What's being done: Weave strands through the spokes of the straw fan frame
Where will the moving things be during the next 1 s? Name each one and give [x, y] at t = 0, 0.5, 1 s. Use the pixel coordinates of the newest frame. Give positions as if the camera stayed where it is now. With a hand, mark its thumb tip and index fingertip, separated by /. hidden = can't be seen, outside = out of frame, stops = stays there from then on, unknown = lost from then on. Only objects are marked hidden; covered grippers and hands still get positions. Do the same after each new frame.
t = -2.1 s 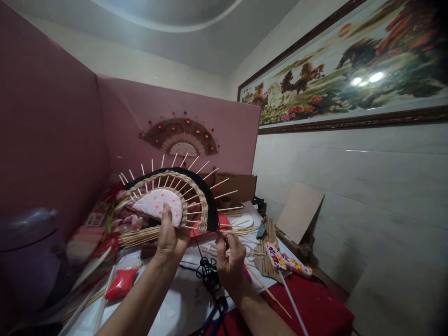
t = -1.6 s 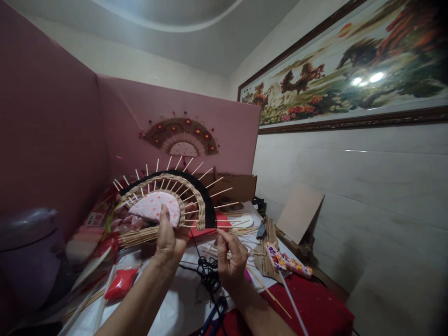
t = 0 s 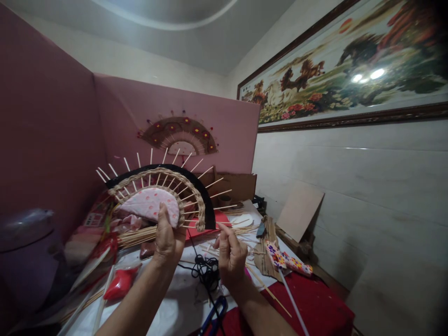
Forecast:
semicircular woven fan frame with stick spokes: [161, 194] [161, 196] [170, 197]
left hand: [166, 205]/[173, 198] [164, 204]/[173, 199] [166, 204]/[181, 197]
right hand: [223, 238]/[217, 226] [217, 237]/[219, 242] [219, 233]/[216, 241]

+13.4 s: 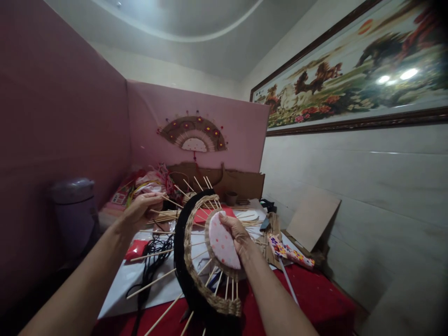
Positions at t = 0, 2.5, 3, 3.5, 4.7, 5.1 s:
semicircular woven fan frame with stick spokes: [206, 250] hidden [205, 246] [206, 246] [208, 242] [210, 241]
black yarn strand: [155, 254] [155, 263] [154, 264] [153, 267] [159, 263] [152, 270]
left hand: [167, 198]/[158, 203] [169, 217]/[167, 222] [162, 229]/[167, 224] [163, 232]/[172, 231] [164, 251]/[168, 248] [154, 244]/[169, 235]

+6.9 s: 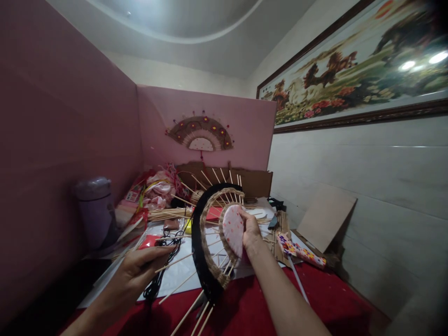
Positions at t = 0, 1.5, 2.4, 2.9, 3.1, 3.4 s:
left hand: [167, 259]/[175, 249] [168, 270]/[180, 259] [178, 281]/[189, 265] [171, 284]/[184, 270] [173, 281]/[182, 274] [178, 280]/[186, 275]

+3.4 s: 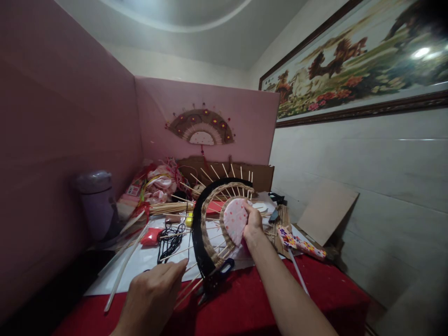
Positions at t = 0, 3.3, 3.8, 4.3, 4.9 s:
semicircular woven fan frame with stick spokes: [221, 223] [264, 229] [264, 228] [244, 203] [242, 201]
black yarn strand: [169, 241] hidden [177, 273] [172, 277] [157, 278]
right hand: [241, 201]/[242, 204] [239, 203]/[242, 206] [245, 201]/[246, 206] [262, 204]/[254, 204] [267, 204]/[260, 205]

